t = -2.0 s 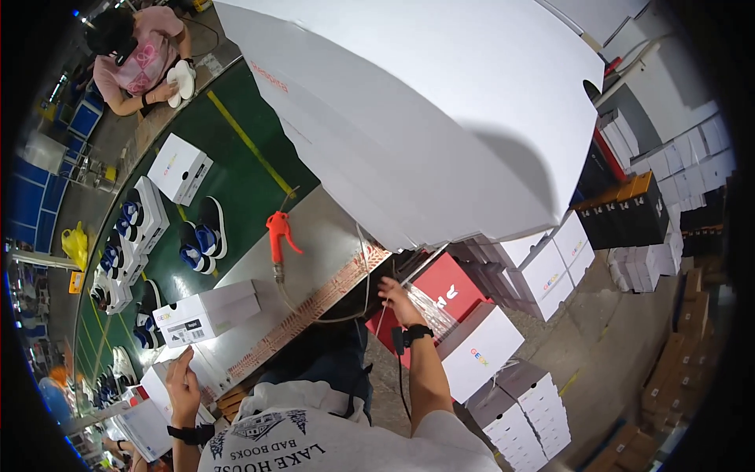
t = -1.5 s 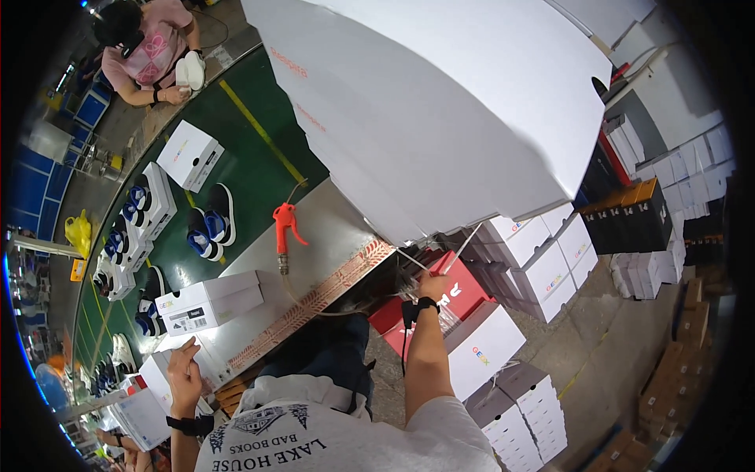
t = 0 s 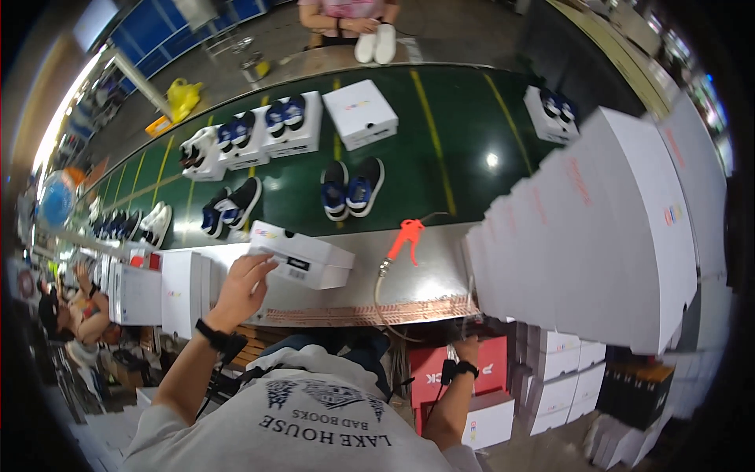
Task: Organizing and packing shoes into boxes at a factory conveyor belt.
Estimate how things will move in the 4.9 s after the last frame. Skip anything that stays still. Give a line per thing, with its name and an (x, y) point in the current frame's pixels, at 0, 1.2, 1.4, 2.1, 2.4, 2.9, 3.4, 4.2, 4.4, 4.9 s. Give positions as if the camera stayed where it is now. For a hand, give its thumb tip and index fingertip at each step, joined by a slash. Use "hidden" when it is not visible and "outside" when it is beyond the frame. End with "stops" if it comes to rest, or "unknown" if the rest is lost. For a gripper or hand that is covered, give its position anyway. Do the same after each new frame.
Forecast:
white GEOX shoe box: (301, 256) (226, 225) (178, 198) (152, 176) (168, 173) (190, 163) (184, 160) stops
pair of black and blue sneakers: (352, 189) (348, 185) (329, 179) (115, 152) (160, 159) (185, 147) stops
white GEOX shoe box: hidden hidden hidden hidden hidden hidden (641, 249) (581, 183) (500, 135) (237, 252)
barcode label sticker: hidden hidden hidden hidden (241, 207) (241, 207) (241, 207) (243, 204) (243, 201) (207, 198)
left hand: (262, 280)/(274, 263) (207, 263)/(213, 254) (168, 249)/(168, 237) (156, 207)/(157, 205) (162, 199)/(166, 199) (190, 185)/(191, 184) (232, 208)/(230, 197) (255, 214)/(245, 200) (253, 213)/(246, 200) (223, 204)/(223, 203)
right hand: (455, 334)/(470, 334) (365, 233)/(368, 208) (351, 213)/(362, 203) (150, 187)/(144, 171) (222, 210)/(225, 199) (355, 259)/(354, 245) unknown

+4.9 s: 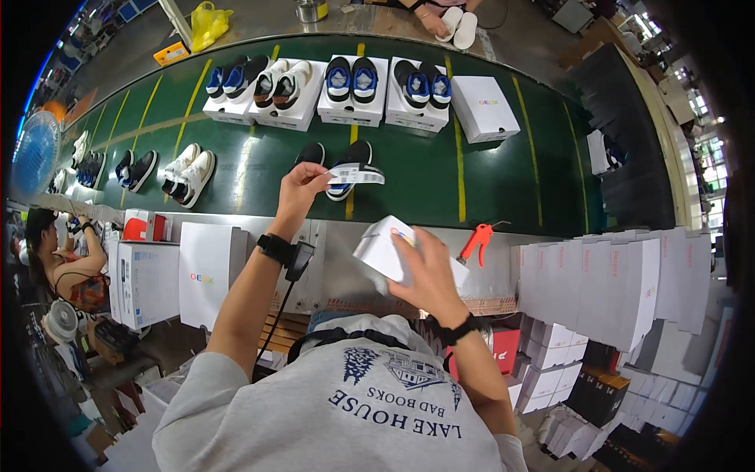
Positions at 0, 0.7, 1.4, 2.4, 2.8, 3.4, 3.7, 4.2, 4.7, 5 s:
white GEOX shoe box: (407, 257) (396, 258) (390, 256) (383, 263) (376, 265) (373, 265) (346, 272) (251, 189) (172, 112) (198, 102)
pair of black and blue sneakers: (335, 168) (335, 168) (335, 168) (335, 168) (335, 168) (335, 168) (335, 168) (335, 168) (344, 176) (344, 184)
barcode label sticker: (356, 176) (401, 268) (385, 273) (380, 282) (387, 286) (368, 277) (339, 299) hidden hidden hidden
left hand: (326, 175)/(324, 173) (367, 252)/(369, 247) (351, 258)/(355, 255) (347, 268)/(349, 266) (364, 294)/(381, 284) (304, 273)/(328, 254) (287, 240)/(310, 262) (207, 235)/(226, 229) (149, 143)/(151, 143) (168, 122)/(174, 124)
right hand: (392, 279)/(398, 234) (419, 283)/(431, 284) (407, 290)/(420, 294) (401, 297)/(422, 289) (409, 278)/(424, 258) (405, 280)/(420, 260) (373, 301)/(386, 273) (341, 200)/(347, 187) (357, 210)/(347, 188) (329, 223)/(340, 214)

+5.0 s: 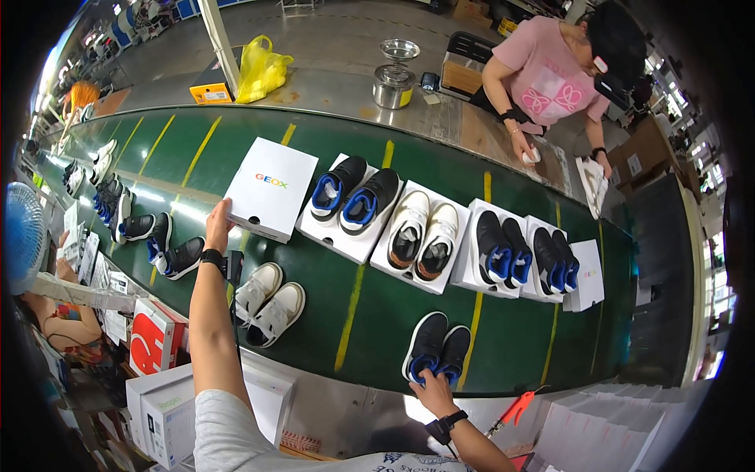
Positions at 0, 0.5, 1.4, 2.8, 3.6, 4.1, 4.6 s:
white GEOX shoe box: (271, 189) (288, 198) (286, 214) stops
pair of black and blue sneakers: (436, 352) (310, 312) (281, 200) stops
white GEOX shoe box: hidden hidden hidden (465, 434) (387, 443) (383, 450) (381, 464)
barcode label sticker: hidden hidden hidden (287, 399) (259, 296) (322, 359) outside
left hand: (225, 200)/(231, 200) (247, 216)/(250, 214) (271, 209)/(254, 198) (422, 434)/(438, 419) (260, 306)/(241, 298) (300, 342)/(299, 334) (364, 447)/(363, 438)
right hand: (411, 385)/(422, 375) (337, 355)/(343, 334) (491, 391)/(492, 386) (458, 468)/(476, 451) (403, 463)/(428, 442) (412, 459)/(432, 443) (404, 467)/(418, 466)

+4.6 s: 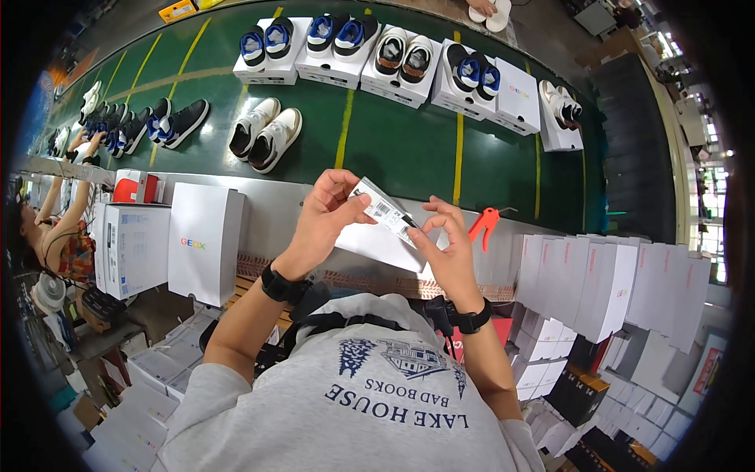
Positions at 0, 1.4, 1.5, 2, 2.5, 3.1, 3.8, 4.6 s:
white GEOX shoe box: (383, 236) (363, 226) (363, 227) (358, 225) (343, 214) (330, 220) (353, 209) (329, 196)
pair of white sneakers: (264, 135) (264, 135) (264, 135) (264, 135) (264, 135) (264, 135) (278, 139) (316, 183)
barcode label sticker: (385, 212) (354, 244) (355, 245) (357, 240) (338, 222) (324, 234) hidden hidden
left hand: (362, 197)/(360, 186) (327, 237)/(324, 228) (327, 237)/(324, 228) (325, 231)/(323, 218) (350, 260)/(373, 239) (280, 240)/(293, 213) (275, 172)/(270, 161) (328, 249)/(322, 230)
right hand: (409, 236)/(424, 234) (388, 255)/(399, 251) (388, 256)/(399, 251) (394, 241)/(406, 222) (392, 222)/(392, 207) (371, 231)/(389, 204) (373, 261)/(395, 242) (344, 245)/(357, 232)

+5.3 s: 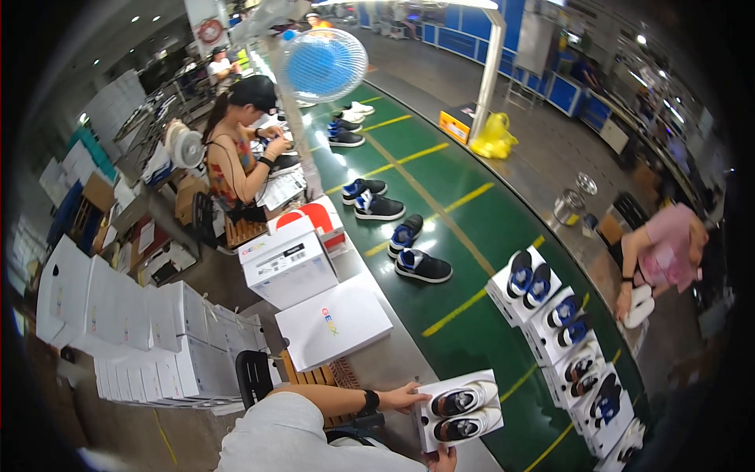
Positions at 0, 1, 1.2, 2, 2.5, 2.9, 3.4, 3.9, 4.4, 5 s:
white GEOX shoe box: (460, 411) (484, 242) (476, 238) (485, 247) stops
pair of white sneakers: (465, 412) (494, 233) (482, 227) (494, 237) stops
white GEOX shoe box: hidden hidden hidden hidden (517, 443) (466, 410) (437, 401) (431, 397) stops
barcode label sticker: hidden hidden hidden hidden hidden (418, 261) (411, 258) (418, 262) (478, 367) (454, 393)
left hand: (430, 395)/(423, 391) (458, 232)/(449, 236) (448, 230)/(436, 230) (449, 343)/(450, 334) (477, 431)/(481, 411) (451, 383)/(448, 399) (400, 261)/(404, 247) (412, 260)/(414, 255) (444, 354)/(452, 354) (426, 369)/(436, 367)
right hand: (427, 453)/(437, 440) (447, 451)/(449, 445) outside/(463, 469) unknown

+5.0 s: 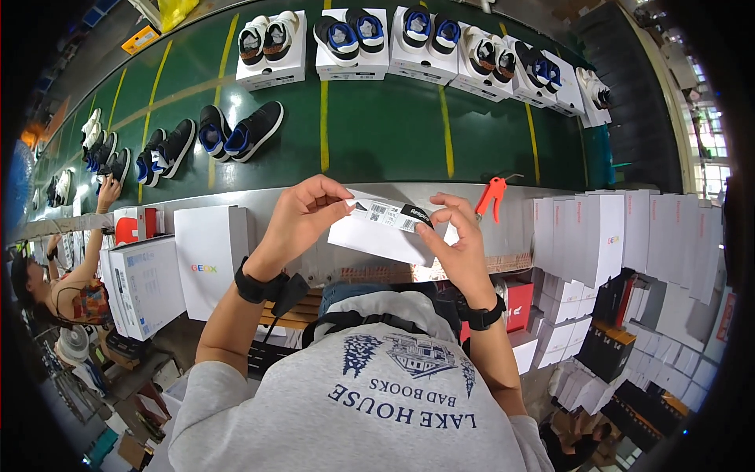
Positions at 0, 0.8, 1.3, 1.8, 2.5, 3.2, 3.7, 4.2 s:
white GEOX shoe box: (387, 234) (376, 220) (374, 217) (375, 215) (380, 220) (387, 214) (373, 213) (376, 182)
pair of black and blue sneakers: (238, 132) (238, 132) (238, 132) (238, 132) (238, 132) (238, 132) (263, 133) (293, 132)
barcode label sticker: (390, 215) (365, 236) (366, 233) (366, 232) (381, 230) (378, 220) (373, 223) hidden
left hand: (345, 206)/(351, 192) (338, 234)/(341, 227) (337, 230)/(339, 222) (339, 228)/(341, 220) (349, 216)/(350, 177) (346, 205)/(352, 176) (258, 165)/(260, 148) (300, 173)/(290, 157)
right hand: (420, 231)/(432, 227) (408, 250)/(418, 246) (409, 246)/(418, 243) (409, 248)/(419, 245) (410, 233)/(424, 199) (422, 273)/(437, 236) (401, 251)/(394, 199) (397, 256)/(378, 229)

